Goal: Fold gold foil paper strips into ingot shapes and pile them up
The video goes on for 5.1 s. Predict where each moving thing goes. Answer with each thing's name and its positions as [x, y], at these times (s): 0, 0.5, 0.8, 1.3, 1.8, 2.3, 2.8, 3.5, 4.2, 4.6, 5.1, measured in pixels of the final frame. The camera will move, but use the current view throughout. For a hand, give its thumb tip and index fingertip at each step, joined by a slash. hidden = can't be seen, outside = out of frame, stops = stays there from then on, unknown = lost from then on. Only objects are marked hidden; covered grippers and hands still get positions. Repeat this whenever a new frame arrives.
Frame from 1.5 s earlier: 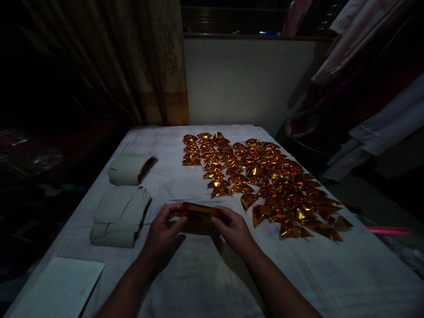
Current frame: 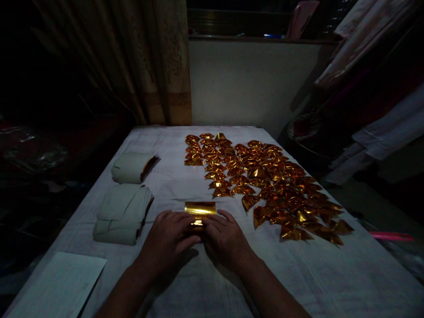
left hand: [194, 235]/[198, 222] [190, 230]/[192, 228] [189, 220]/[188, 218] [197, 231]/[202, 223] [208, 251]/[209, 224] [197, 252]/[198, 223] [189, 250]/[191, 224] [191, 223]/[189, 209] [189, 223]/[187, 220] [187, 218]/[186, 218] [185, 211]/[179, 199]
right hand: [208, 233]/[202, 232] [215, 229]/[210, 228] [215, 221]/[217, 227] [214, 219]/[218, 226] [218, 218]/[216, 212] [207, 243]/[208, 220] [197, 249]/[197, 223] [218, 226]/[215, 211] [218, 227]/[214, 212] [219, 226]/[217, 208] [219, 242]/[211, 213]

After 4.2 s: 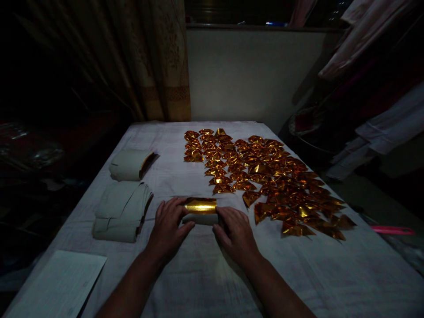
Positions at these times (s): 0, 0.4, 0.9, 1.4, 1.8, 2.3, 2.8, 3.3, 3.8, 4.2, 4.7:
gold foil paper sheet: [200, 211] [199, 211] [196, 219] [195, 223] [200, 226] [199, 221] [198, 219] [195, 217] stops
left hand: [189, 220]/[187, 217] [187, 215]/[186, 215] [185, 208]/[179, 196] [186, 211]/[181, 191] [200, 242]/[200, 232] [189, 224]/[189, 223] [189, 223]/[192, 217] [202, 241]/[206, 226] [202, 241]/[207, 226] [201, 241]/[206, 225] [187, 242]/[196, 227]
right hand: [218, 224]/[214, 209] [219, 223]/[217, 205] [220, 239]/[212, 210] [209, 238]/[202, 230] [206, 241]/[200, 227] [209, 220]/[206, 222] [212, 220]/[210, 222] [210, 220]/[210, 222] [216, 216]/[213, 209] [206, 236]/[201, 219] [193, 250]/[189, 224]

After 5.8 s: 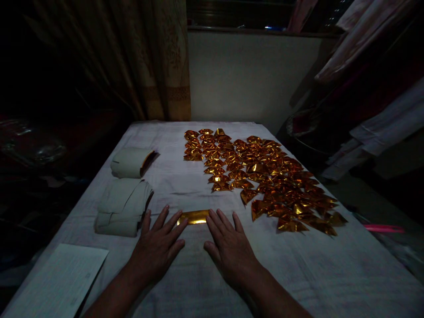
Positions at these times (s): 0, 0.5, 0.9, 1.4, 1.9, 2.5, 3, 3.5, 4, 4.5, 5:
gold foil paper sheet: [195, 215] [198, 214] [202, 212] [202, 215] [202, 215] [201, 215] [200, 215] [201, 215] [203, 214] [204, 213] [207, 214]
left hand: [181, 238]/[188, 220] [202, 236]/[203, 219] [192, 233]/[198, 221] [195, 229]/[200, 227] [194, 229]/[197, 226] [193, 221]/[191, 224] [193, 219]/[190, 223] [190, 219]/[190, 220] [196, 217]/[193, 216] [198, 225]/[203, 220] [204, 227]/[206, 217]
right hand: [204, 243]/[204, 218] [206, 231]/[203, 211] [211, 224]/[211, 206] [205, 232]/[199, 222] [203, 224]/[198, 224] [204, 219]/[204, 223] [205, 218]/[204, 221] [206, 218]/[206, 219] [206, 219]/[207, 218] [206, 220]/[207, 218] [226, 219]/[216, 208]

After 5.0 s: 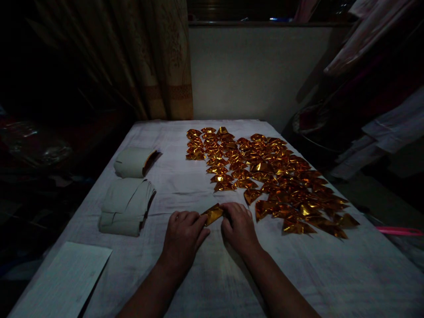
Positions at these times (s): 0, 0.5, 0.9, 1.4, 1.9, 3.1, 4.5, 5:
gold foil paper sheet: [209, 215] [204, 215] [200, 219] [201, 219] [201, 219] [202, 219] [199, 222] [199, 222]
left hand: [206, 228]/[208, 218] [196, 220]/[198, 217] [199, 238]/[204, 222] [199, 243]/[206, 225] [198, 243]/[207, 225] [199, 243]/[206, 228] [189, 225]/[192, 220] [191, 228]/[193, 222]
right hand: [229, 220]/[219, 208] [217, 220]/[209, 213] [208, 230]/[204, 228] [211, 222]/[213, 226] [210, 219]/[213, 223] [214, 217]/[212, 219] [207, 231]/[205, 221] [206, 229]/[205, 220]

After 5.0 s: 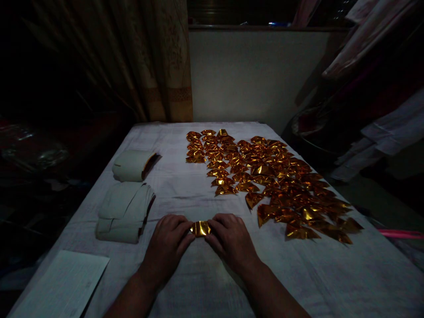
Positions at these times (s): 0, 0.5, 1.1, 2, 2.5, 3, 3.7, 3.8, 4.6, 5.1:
gold foil paper sheet: [201, 227] [202, 229] [202, 223] [201, 223] [208, 221] [203, 223] [203, 224] [202, 225] [210, 226] [205, 230]
left hand: [192, 234]/[195, 227] [194, 233]/[195, 232] [191, 226]/[192, 223] [190, 225]/[189, 230] [211, 251]/[212, 222] [191, 248]/[196, 224] [187, 250]/[195, 228] [184, 251]/[192, 229] [202, 227]/[207, 222] [192, 226]/[202, 232]
right hand: [207, 234]/[206, 225] [212, 231]/[208, 226] [214, 221]/[215, 226] [206, 240]/[205, 217] [212, 241]/[211, 216] [210, 239]/[210, 214] [213, 244]/[212, 220] [213, 244]/[211, 219] [222, 238]/[218, 217] [230, 233]/[217, 217]

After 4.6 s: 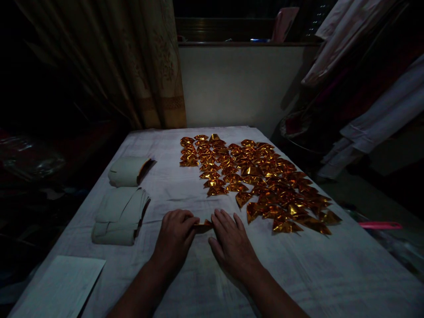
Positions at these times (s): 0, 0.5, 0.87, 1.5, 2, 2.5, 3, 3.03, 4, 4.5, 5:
left hand: [195, 227]/[199, 222] [185, 226]/[195, 232] [181, 236]/[188, 215] [187, 233]/[196, 217] [191, 238]/[196, 217] [192, 238]/[195, 217] [193, 240]/[195, 216] [193, 240]/[195, 217] [192, 239]/[196, 217] [190, 239]/[196, 216] [184, 237]/[196, 216]
right hand: [214, 237]/[210, 217] [221, 231]/[209, 216] [219, 235]/[207, 219] [203, 241]/[198, 239] [201, 234]/[201, 235] [199, 233]/[201, 233] [199, 233]/[201, 232] [199, 233]/[201, 231] [202, 229]/[203, 226] [201, 229]/[203, 223] [220, 225]/[206, 214]

